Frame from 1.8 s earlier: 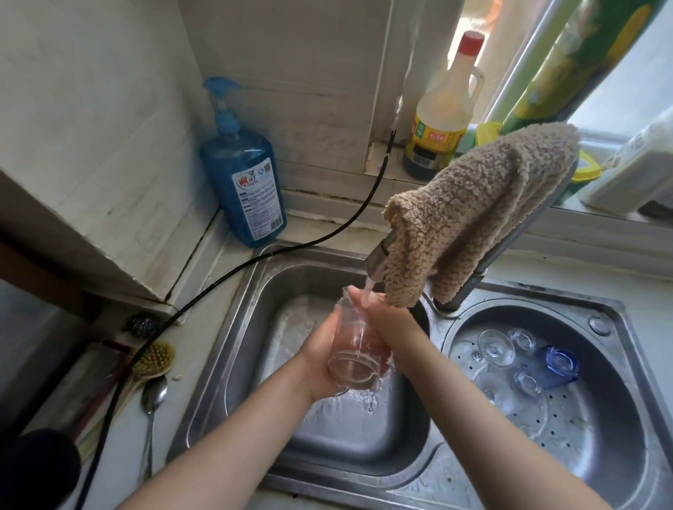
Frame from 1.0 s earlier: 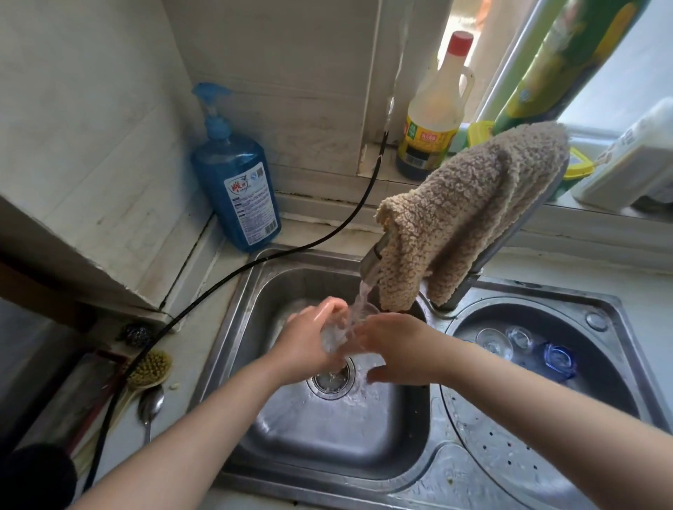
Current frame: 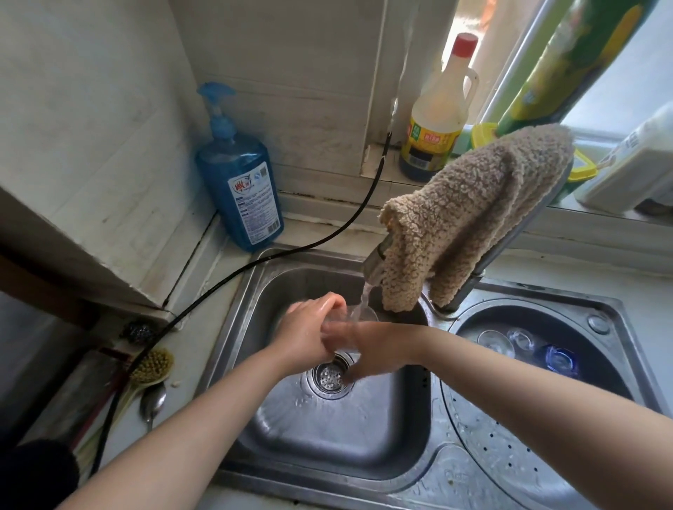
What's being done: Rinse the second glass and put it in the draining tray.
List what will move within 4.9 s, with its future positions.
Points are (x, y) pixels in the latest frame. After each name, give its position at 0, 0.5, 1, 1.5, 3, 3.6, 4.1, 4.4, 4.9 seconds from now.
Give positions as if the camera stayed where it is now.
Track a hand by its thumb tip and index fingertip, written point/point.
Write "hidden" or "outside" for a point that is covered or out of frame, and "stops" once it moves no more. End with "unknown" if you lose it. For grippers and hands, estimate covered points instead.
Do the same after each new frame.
clear glass tumbler: (347, 326) (341, 336) (343, 340) (356, 321) (351, 331) (348, 330) (354, 331) (355, 332) (347, 337)
left hand: (334, 348)/(345, 310) (358, 374)/(350, 345) (349, 309)/(365, 334) (363, 288)/(386, 305) (357, 353)/(360, 313) (348, 348)/(355, 311) (351, 345)/(351, 316) (353, 356)/(357, 313) (369, 369)/(347, 337)
right hand: (341, 380)/(312, 349) (357, 350)/(358, 340) (331, 343)/(341, 311) (350, 287)/(363, 294) (372, 341)/(358, 344) (367, 357)/(351, 346) (350, 368)/(325, 350) (364, 365)/(345, 349) (357, 353)/(347, 350)

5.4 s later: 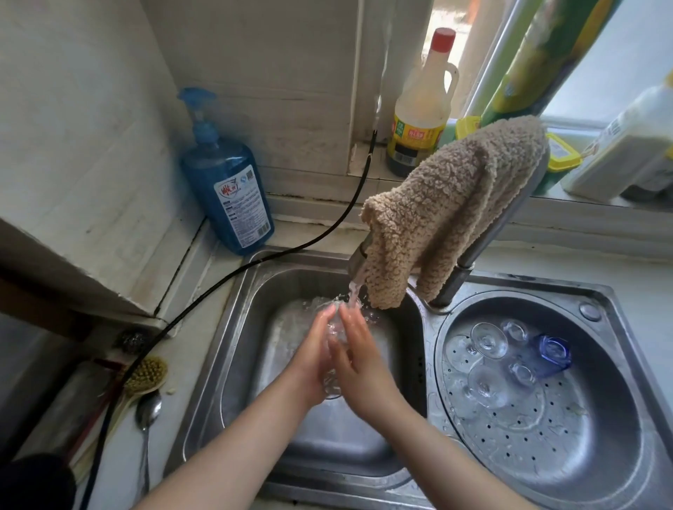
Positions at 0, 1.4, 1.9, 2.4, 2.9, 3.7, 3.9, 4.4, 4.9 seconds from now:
clear glass tumbler: (336, 334) (349, 310) (336, 329) (334, 328) (334, 331) (341, 320) (343, 324) (339, 329) (346, 329)
left hand: (340, 311)/(368, 331) (369, 310)/(334, 290) (340, 284)/(359, 307) (350, 287)/(354, 303) (350, 296)/(353, 309) (357, 341)/(346, 304) (353, 345)/(351, 305) (346, 343)/(345, 301) (350, 347)/(348, 306)
right hand: (329, 333)/(338, 299) (369, 306)/(347, 321) (356, 295)/(325, 320) (355, 295)/(326, 329) (323, 324)/(318, 341) (365, 355)/(340, 333) (355, 350)/(322, 333) (336, 373)/(319, 354) (341, 365)/(323, 349)

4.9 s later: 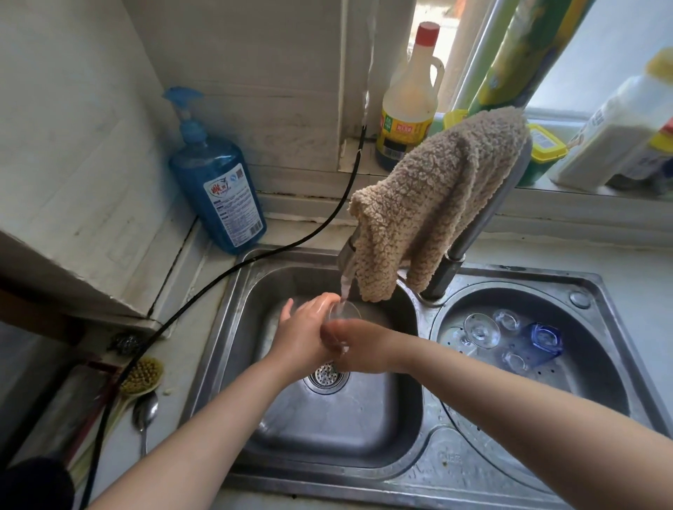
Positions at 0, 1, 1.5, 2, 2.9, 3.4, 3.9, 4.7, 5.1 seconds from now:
clear glass tumbler: (340, 324) (340, 342) (329, 317) (330, 317) (343, 320) (320, 315) (319, 309) (325, 328) (334, 326)
left hand: (344, 342)/(341, 301) (342, 299)/(364, 320) (313, 290)/(341, 299) (317, 293)/(343, 299) (347, 294)/(350, 301) (343, 293)/(328, 301) (344, 295)/(337, 291) (347, 356)/(335, 319) (340, 350)/(331, 304)
right hand: (336, 360)/(318, 345) (338, 330)/(336, 312) (323, 297)/(325, 302) (334, 293)/(330, 301) (352, 321)/(364, 324) (332, 295)/(320, 310) (335, 295)/(321, 302) (361, 323)/(341, 304) (346, 357)/(312, 339)

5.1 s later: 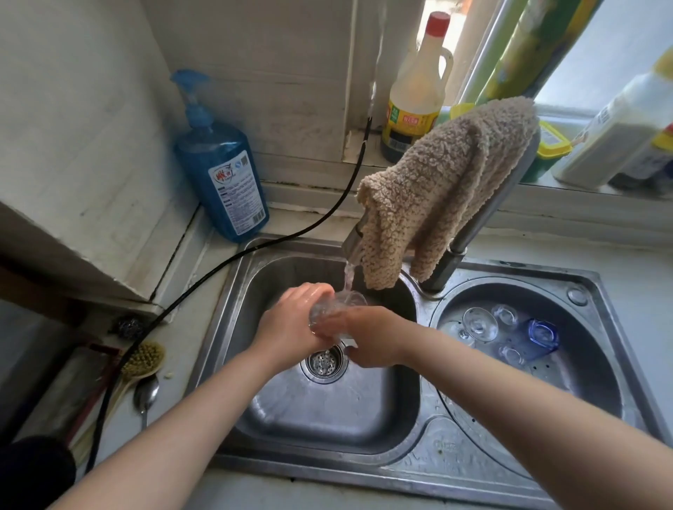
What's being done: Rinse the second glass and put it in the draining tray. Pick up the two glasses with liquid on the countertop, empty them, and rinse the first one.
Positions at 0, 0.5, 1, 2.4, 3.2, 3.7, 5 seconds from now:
clear glass tumbler: (335, 314) (327, 317) (332, 312) (326, 304) (525, 380) (594, 379) (571, 368)
left hand: (340, 337)/(333, 292) (328, 328)/(324, 289) (347, 340)/(337, 307) (313, 289)/(342, 312) (468, 332)/(484, 375) (528, 394)/(500, 345) outside
right hand: (346, 344)/(313, 327) (316, 300)/(299, 311) (314, 307)/(337, 337) (305, 316)/(329, 285) (511, 400)/(560, 361) (584, 389)/(604, 358) outside

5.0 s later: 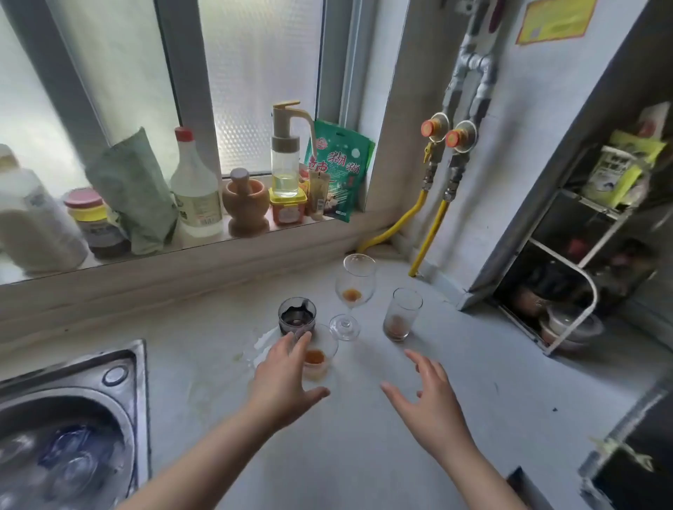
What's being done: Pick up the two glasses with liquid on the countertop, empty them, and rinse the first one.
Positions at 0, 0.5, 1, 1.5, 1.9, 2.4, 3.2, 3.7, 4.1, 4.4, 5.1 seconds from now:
small stemless glass: (317, 352) (324, 343) (192, 415) outside hidden outside outside outside stops
stemmed wine glass: (353, 291) (354, 286) (318, 349) outside outside outside outside outside outside outside outside
left hand: (332, 383)/(311, 324) (342, 347)/(316, 314) (222, 420)/(179, 366) outside unknown
right hand: (382, 384)/(401, 350) (344, 286)/(362, 250) (296, 388)/(307, 318) unknown

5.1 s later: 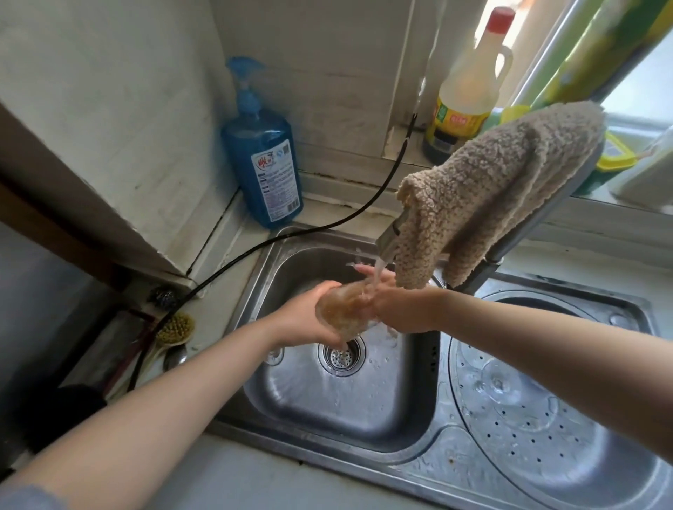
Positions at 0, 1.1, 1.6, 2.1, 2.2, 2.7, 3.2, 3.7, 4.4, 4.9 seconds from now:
stemmed wine glass: (345, 309) (349, 336) (352, 306) (347, 303) (345, 297) (343, 306) (353, 310) stops
left hand: (343, 348)/(347, 293) (367, 302)/(377, 341) (352, 345)/(368, 285) (348, 336)/(357, 276) (347, 334)/(353, 270) (346, 337)/(353, 276) (353, 344)/(363, 284) (369, 348)/(356, 288) (356, 346)/(352, 285) (363, 342)/(358, 280)
right hand: (375, 321)/(356, 313) (367, 277)/(368, 296) (390, 304)/(356, 303) (375, 336)/(336, 319) (379, 303)/(362, 304) (351, 357)/(323, 290) (378, 325)/(330, 315) (371, 334)/(360, 324) (396, 318)/(364, 315) (363, 343)/(337, 323)

